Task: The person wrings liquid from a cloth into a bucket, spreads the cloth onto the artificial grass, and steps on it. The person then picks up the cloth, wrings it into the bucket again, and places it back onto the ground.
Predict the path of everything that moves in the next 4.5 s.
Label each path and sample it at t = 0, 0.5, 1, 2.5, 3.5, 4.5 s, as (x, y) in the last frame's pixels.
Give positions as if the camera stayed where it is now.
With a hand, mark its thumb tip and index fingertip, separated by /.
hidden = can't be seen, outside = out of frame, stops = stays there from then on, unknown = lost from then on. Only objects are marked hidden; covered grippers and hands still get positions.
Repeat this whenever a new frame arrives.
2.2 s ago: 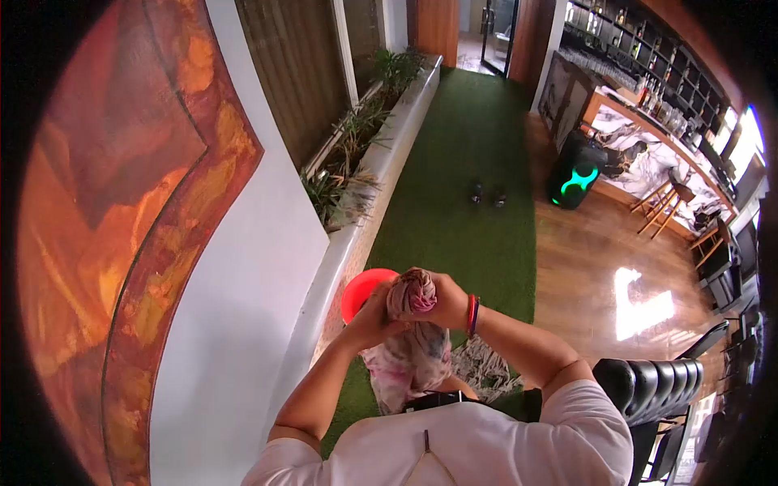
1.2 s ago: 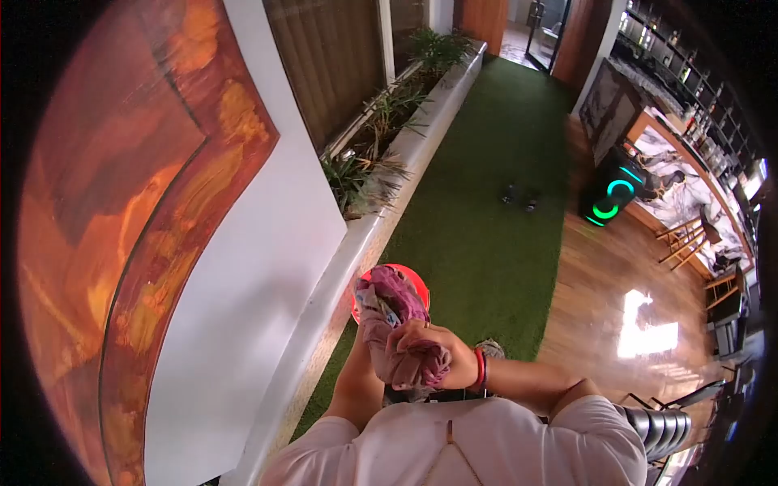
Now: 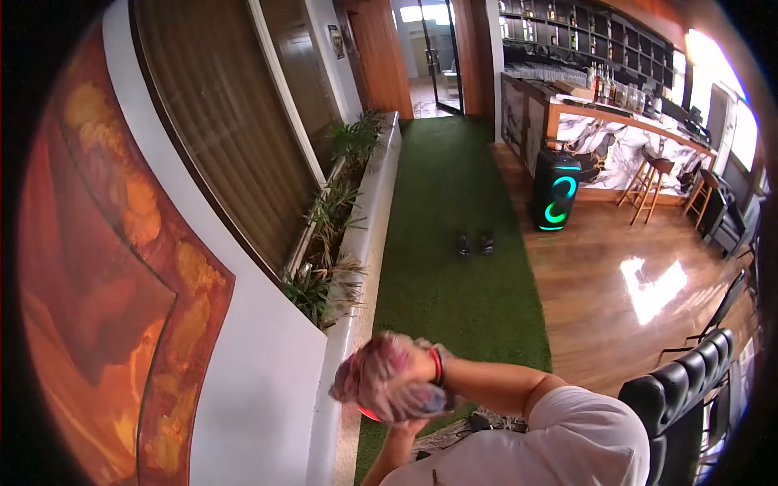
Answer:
pink floral cloth: (387, 379) (378, 406) (361, 403) (356, 378) (328, 384) (329, 329)
left hand: (398, 386)/(433, 379) (311, 390)/(349, 396) (375, 410)/(368, 396) (400, 378)/(401, 367) (362, 380)/(368, 374) (306, 343)/(294, 341)
right hand: (383, 391)/(367, 351) (393, 348)/(388, 360) (329, 394)/(328, 366) (335, 375)/(341, 373) (308, 394)/(302, 389) (331, 308)/(326, 320)

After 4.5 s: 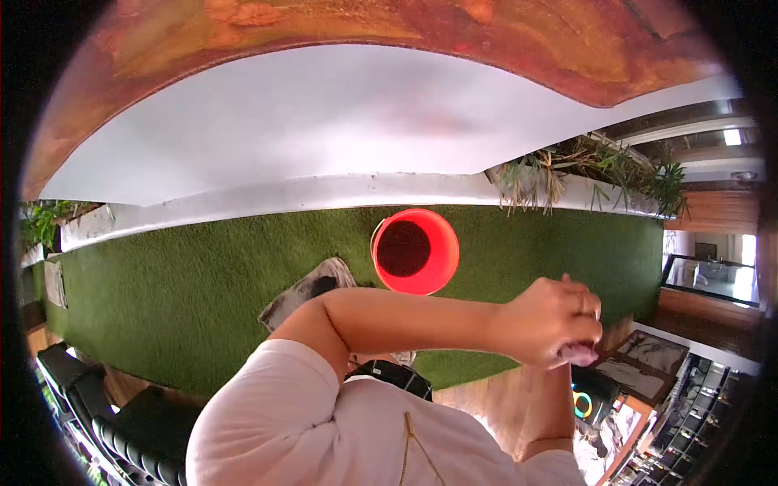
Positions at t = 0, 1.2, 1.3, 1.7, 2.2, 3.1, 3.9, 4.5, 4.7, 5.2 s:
pink floral cloth: (577, 354) (450, 277) (448, 278) (450, 273) (453, 271) (497, 340) (471, 306) (453, 292) (449, 290) (444, 285)
left hand: (580, 362)/(585, 339) (492, 300)/(497, 292) (489, 299)/(493, 290) (466, 315)/(469, 307) (436, 296)/(423, 271) (460, 290)/(482, 264) (518, 373)/(529, 365) (486, 333)/(490, 330) (494, 321)/(504, 314) (491, 315)/(497, 307)
right hand: (586, 310)/(563, 285) (439, 244)/(445, 254) (440, 243)/(445, 253) (457, 240)/(459, 251) (478, 271)/(477, 273) (593, 374)/(571, 368) (468, 261)/(474, 278) (440, 255)/(444, 269) stops

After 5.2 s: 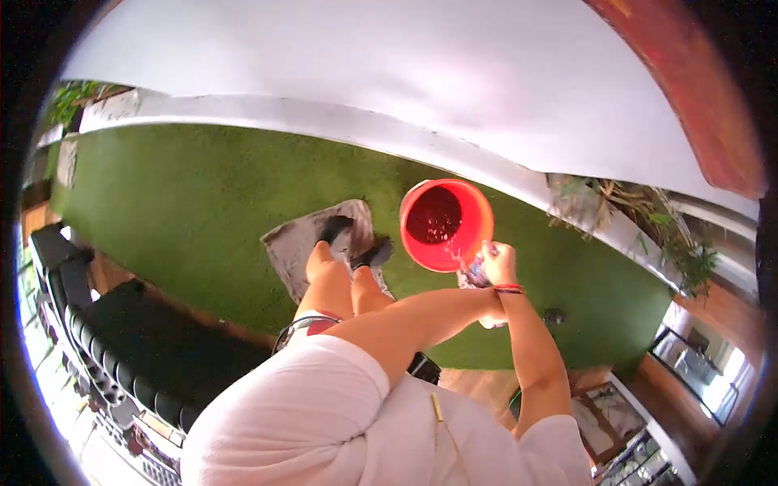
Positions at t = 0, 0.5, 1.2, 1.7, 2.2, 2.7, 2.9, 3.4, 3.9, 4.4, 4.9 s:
pink floral cloth: (475, 277) (471, 277) (477, 278) (333, 287) (86, 295) (60, 300) (70, 284) (75, 275) hidden hidden (74, 197)
left hand: (509, 324)/(517, 318) (500, 327)/(508, 319) (482, 327)/(489, 319) (232, 260)/(213, 231) (108, 317)/(93, 308) (65, 308)/(59, 301) (86, 326)/(79, 319) (77, 326)/(76, 319) unknown
right hand: (484, 241)/(482, 255) (480, 245)/(479, 261) (486, 242)/(484, 258) (346, 240)/(354, 237) (61, 270)/(69, 264) unknown

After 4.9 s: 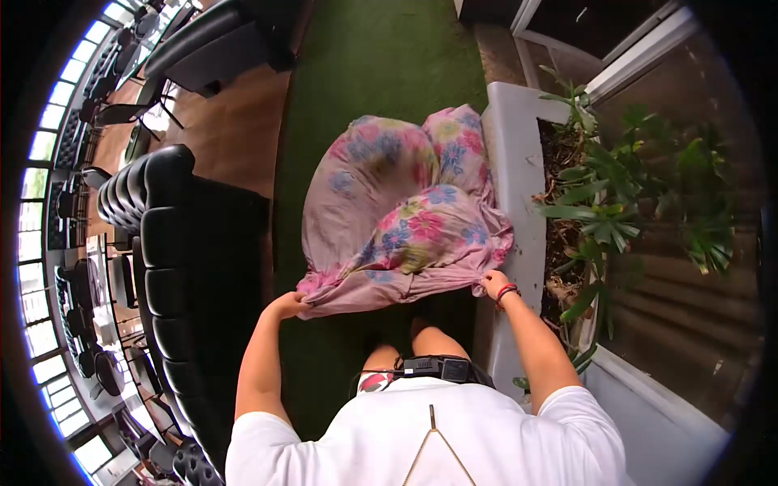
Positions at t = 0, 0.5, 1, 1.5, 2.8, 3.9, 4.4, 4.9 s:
left hand: (309, 305)/(308, 301) (308, 208)/(297, 197) (324, 349)/(318, 344) (349, 196)/(350, 194) (371, 154)/(374, 155) (350, 265)/(355, 265) (304, 314)/(305, 310) (368, 281)/(371, 279)
right hand: (483, 279)/(486, 278) (490, 210)/(498, 211) (484, 238)/(490, 234) (495, 193)/(497, 192) (485, 84)/(489, 90) (296, 112)/(302, 111) (273, 159)/(274, 161) (260, 175)/(263, 176)

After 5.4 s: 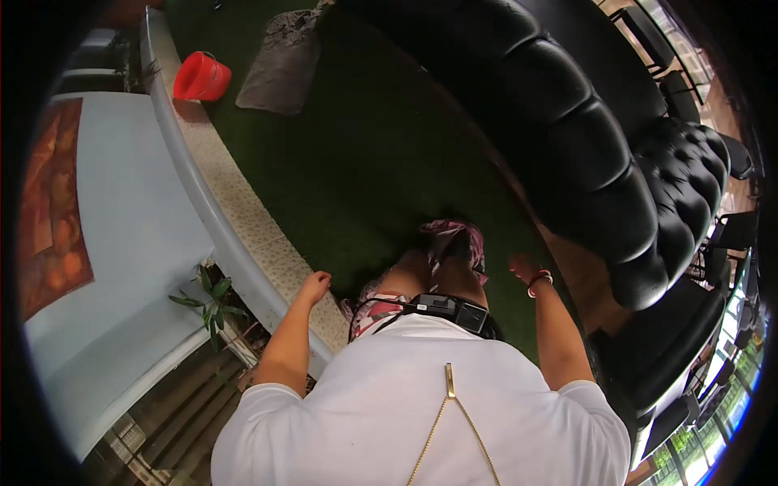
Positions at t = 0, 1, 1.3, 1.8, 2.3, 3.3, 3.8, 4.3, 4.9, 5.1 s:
left hand: (329, 276)/(331, 275) (236, 173)/(238, 172) (264, 145)/(271, 142) (235, 213)/(236, 214) (289, 106)/(296, 106) (348, 242)/(351, 240) (389, 295)/(391, 292) (412, 346)/(413, 344) (399, 347)/(400, 344) (391, 345)/(393, 342)
right hand: (513, 269)/(512, 269) (393, 292)/(394, 297) (389, 305)/(392, 309) (408, 266)/(409, 266) (368, 273)/(362, 274) (311, 365)/(310, 359) (324, 376)/(321, 371) (360, 420)/(356, 414) (406, 432)/(401, 428) (425, 435)/(419, 431)

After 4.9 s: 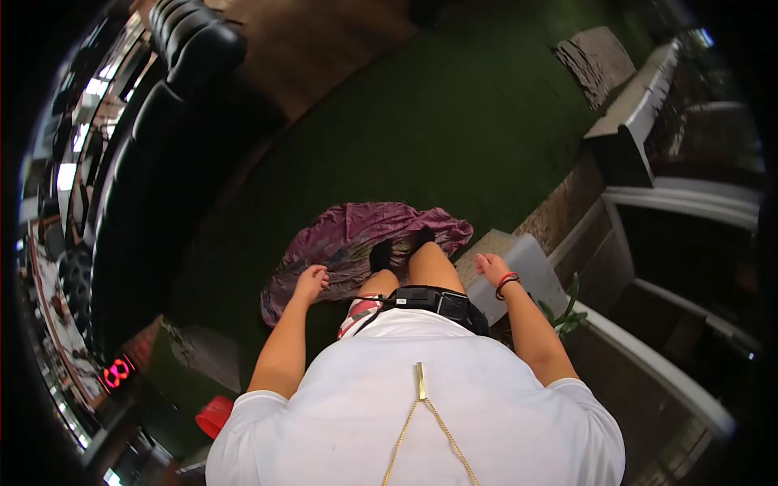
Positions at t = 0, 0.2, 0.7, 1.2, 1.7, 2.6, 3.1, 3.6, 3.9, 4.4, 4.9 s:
left hand: (324, 273)/(326, 270) (326, 281)/(328, 278) (336, 284)/(339, 281) (382, 353)/(382, 352) (284, 351)/(286, 349) (278, 383)/(280, 381) (274, 388)/(278, 386) (196, 372)/(198, 370) (195, 356)/(197, 354) (185, 319)/(187, 318) (193, 260)/(197, 257)
right hand: (479, 256)/(477, 263) (487, 226)/(486, 235) (503, 226)/(505, 233) (451, 188)/(458, 193) (370, 235)/(379, 234) (284, 247)/(292, 243) (257, 259)/(264, 255) (223, 286)/(230, 285) (246, 293)/(253, 296) (278, 319)/(283, 324) (313, 313)/(314, 319)

